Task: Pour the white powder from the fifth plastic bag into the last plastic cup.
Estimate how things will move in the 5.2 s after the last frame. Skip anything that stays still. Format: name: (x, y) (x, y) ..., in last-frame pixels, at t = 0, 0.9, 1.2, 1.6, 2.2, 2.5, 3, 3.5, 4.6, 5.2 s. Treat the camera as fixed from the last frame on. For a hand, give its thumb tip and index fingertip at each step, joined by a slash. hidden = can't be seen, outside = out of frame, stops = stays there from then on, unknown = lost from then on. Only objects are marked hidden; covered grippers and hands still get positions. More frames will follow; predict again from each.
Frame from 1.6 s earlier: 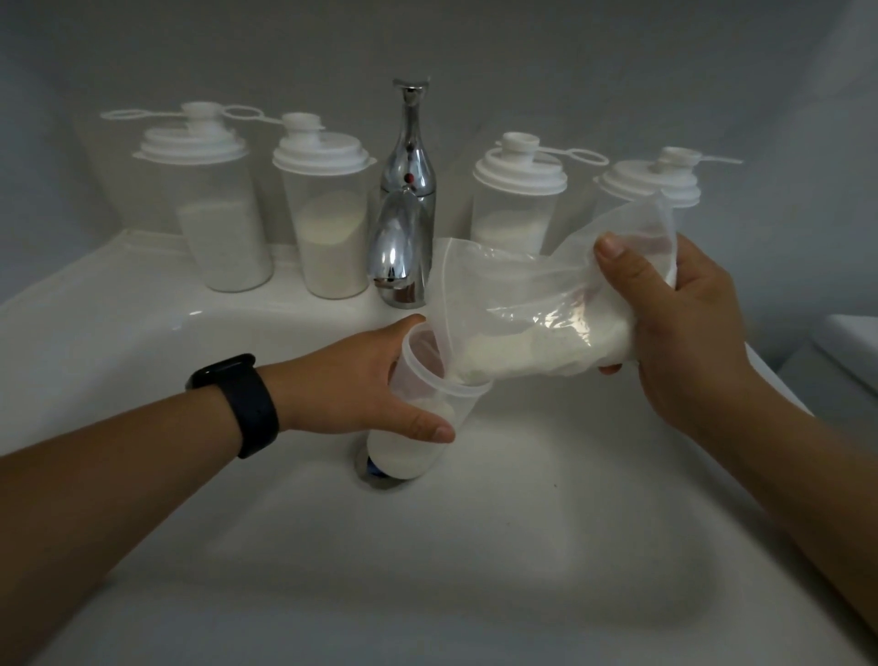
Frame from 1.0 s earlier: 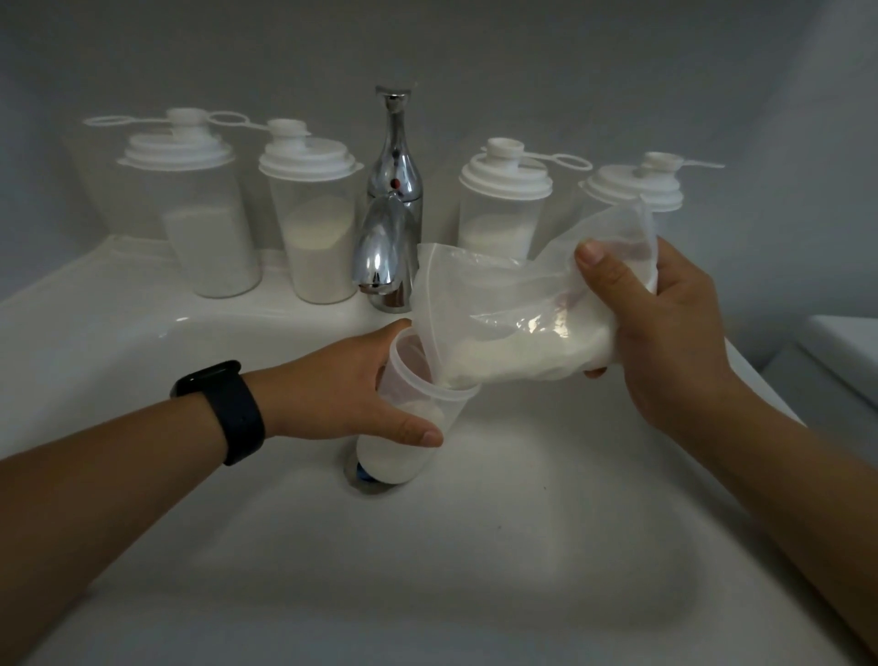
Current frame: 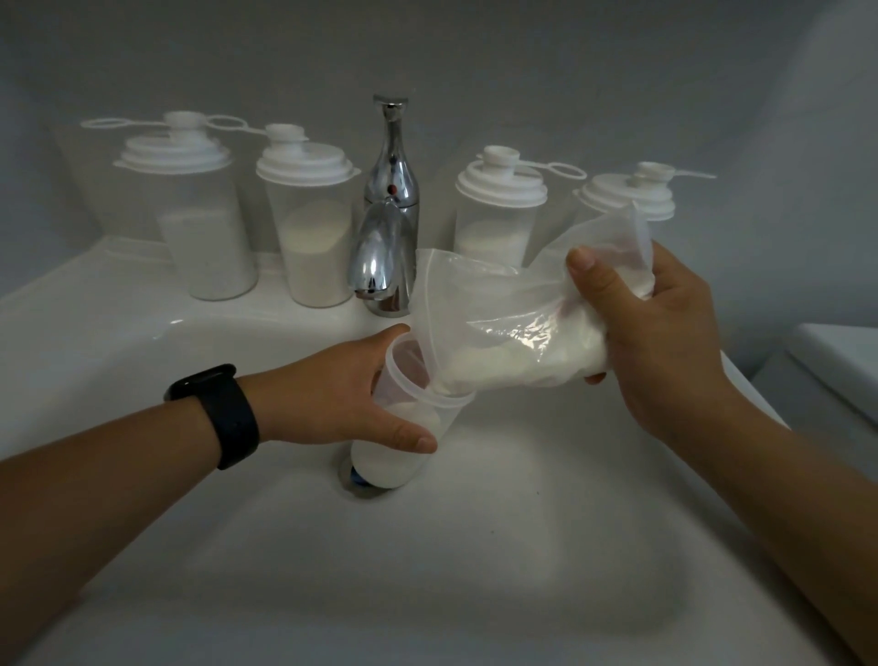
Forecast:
clear plastic zip bag: (527, 316) (527, 316) (526, 314) (519, 311) (509, 318) (519, 309) (495, 302) (496, 309) (510, 313) (506, 308)
small lidless clear plastic cup: (406, 413) (405, 412) (407, 412) (406, 415) (398, 418) (400, 411) (389, 410) (388, 411) (405, 423) (406, 423)
left hand: (436, 445)/(450, 344) (431, 446)/(450, 343) (429, 446)/(446, 346) (433, 450)/(451, 348) (433, 446)/(450, 342) (427, 441)/(441, 353) (410, 434)/(429, 352) (408, 437)/(429, 351) (418, 450)/(438, 363) (419, 452)/(441, 362)
right hand: (581, 242)/(574, 249) (576, 243)/(575, 250) (578, 241)/(574, 252) (577, 237)/(574, 246) (563, 246)/(560, 256) (579, 245)/(569, 257) (551, 250)/(545, 270) (550, 260)/(542, 280) (568, 245)/(560, 252) (570, 242)/(559, 253)

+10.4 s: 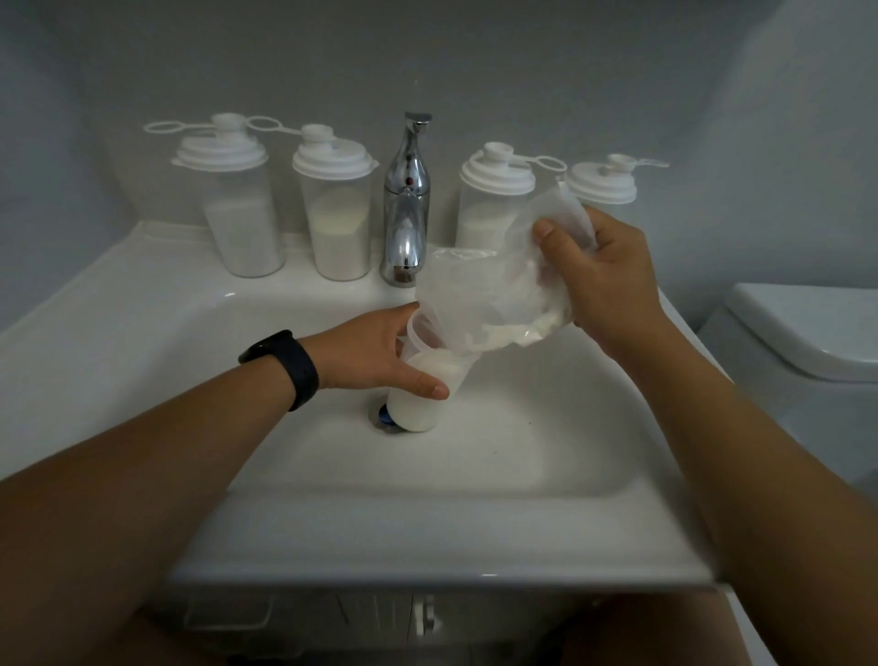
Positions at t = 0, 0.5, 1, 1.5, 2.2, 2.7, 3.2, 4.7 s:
small lidless clear plastic cup: (428, 373) (428, 373) (445, 382) stops
left hand: (445, 393)/(455, 328) (445, 392)/(455, 327) (454, 401)/(463, 335) (453, 404)/(459, 328) (461, 350)/(451, 281) (446, 327)/(458, 308) (437, 319)/(456, 310) (450, 392)/(465, 310)
right hand: (544, 222)/(535, 232) (539, 225)/(531, 233) (543, 220)/(533, 226) (539, 225)/(531, 233) (546, 230)/(536, 241) (549, 230)/(540, 246) (569, 212)/(572, 254) (570, 208)/(569, 250)

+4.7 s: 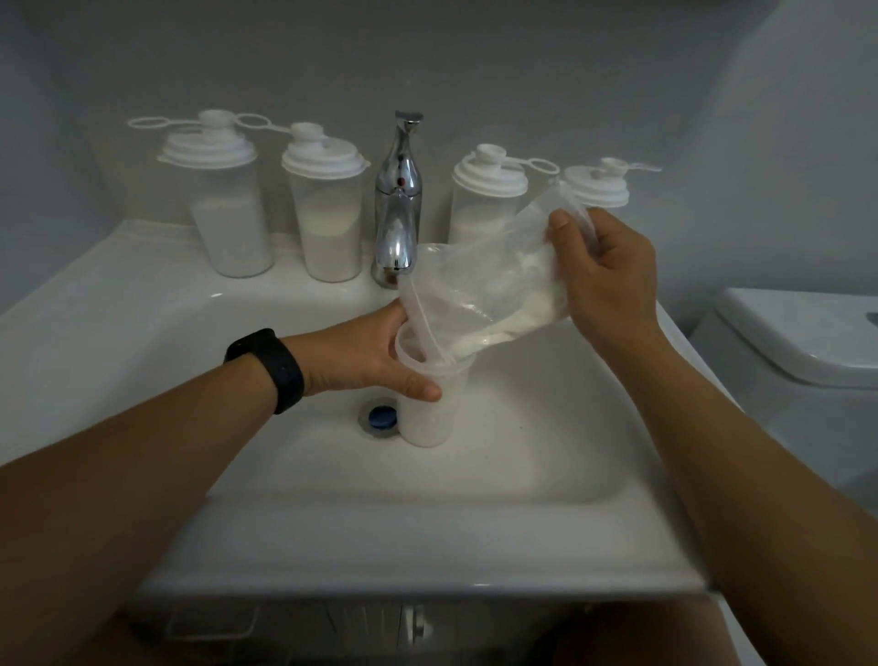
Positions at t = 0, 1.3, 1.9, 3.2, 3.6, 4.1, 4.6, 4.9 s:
left hand: (441, 395)/(457, 312) (437, 394)/(456, 341) (438, 395)/(457, 339) (438, 397)/(457, 343) (440, 395)/(456, 345) (436, 396)/(455, 342) (436, 395)/(456, 344) (446, 395)/(455, 334)
right hand: (563, 211)/(562, 252) (553, 215)/(548, 250) (551, 213)/(547, 251) (545, 221)/(547, 233) (548, 217)/(545, 232) (544, 215)/(549, 244) (552, 209)/(546, 245) (559, 204)/(551, 251)

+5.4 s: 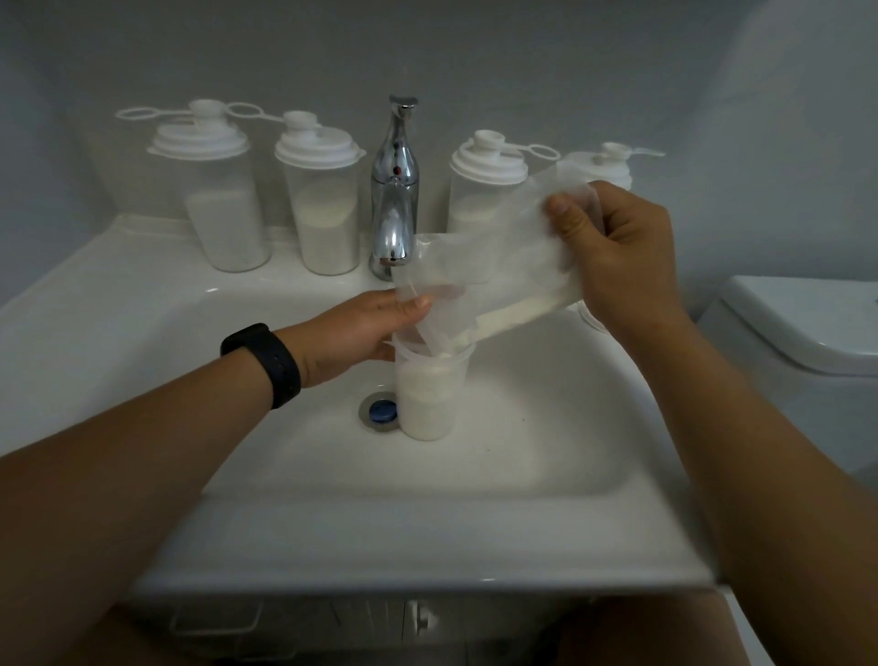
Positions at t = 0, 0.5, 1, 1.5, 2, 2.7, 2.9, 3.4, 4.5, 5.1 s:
clear plastic zip bag: (494, 261) (492, 267) (488, 256) (485, 250) (486, 244) (486, 234) (483, 239) (482, 227) stops
right hand: (556, 195)/(556, 236) (562, 189)/(582, 263) (556, 226)/(545, 214) (574, 216)/(563, 199) (579, 211)/(570, 194) (591, 189)/(587, 174) (574, 201)/(567, 200) (583, 198)/(584, 178) (608, 181)/(605, 188) (599, 190)/(594, 202)

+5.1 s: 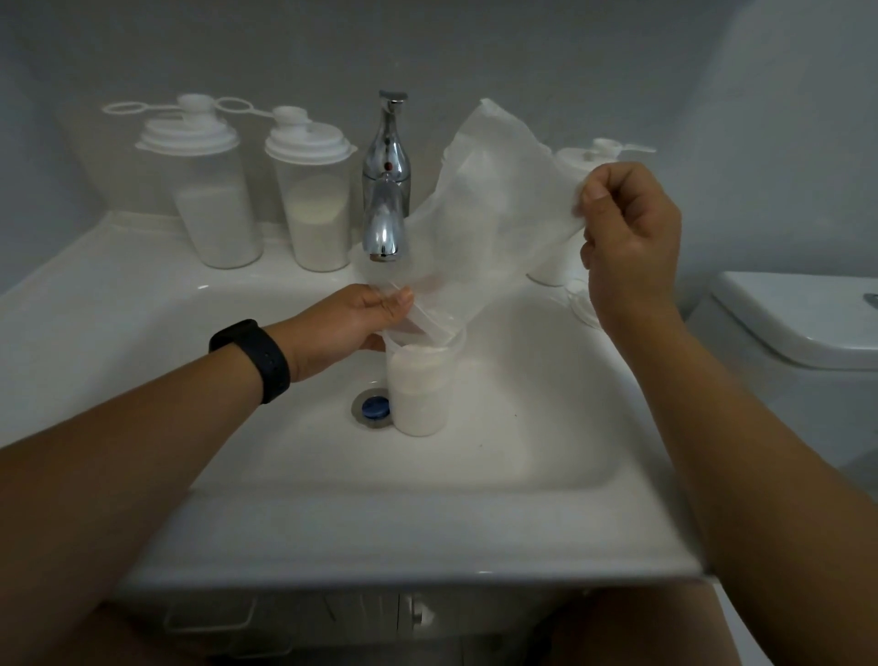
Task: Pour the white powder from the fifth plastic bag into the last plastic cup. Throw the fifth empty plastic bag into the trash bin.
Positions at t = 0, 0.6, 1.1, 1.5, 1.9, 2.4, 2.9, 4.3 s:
clear plastic zip bag: (477, 222) (470, 233) (479, 223) (478, 220) (478, 224) (504, 230) (550, 223) outside
left hand: (413, 296)/(437, 291) (412, 295)/(436, 286) (412, 295)/(435, 290) (413, 296)/(433, 308) (415, 293)/(437, 299) (446, 264)/(427, 308) (519, 229)/(554, 259) outside
right hand: (589, 186)/(583, 198) (579, 197)/(574, 210) (594, 191)/(590, 201) (595, 185)/(591, 197) (594, 187)/(584, 197) (559, 206)/(597, 158) (562, 211)/(572, 161) outside

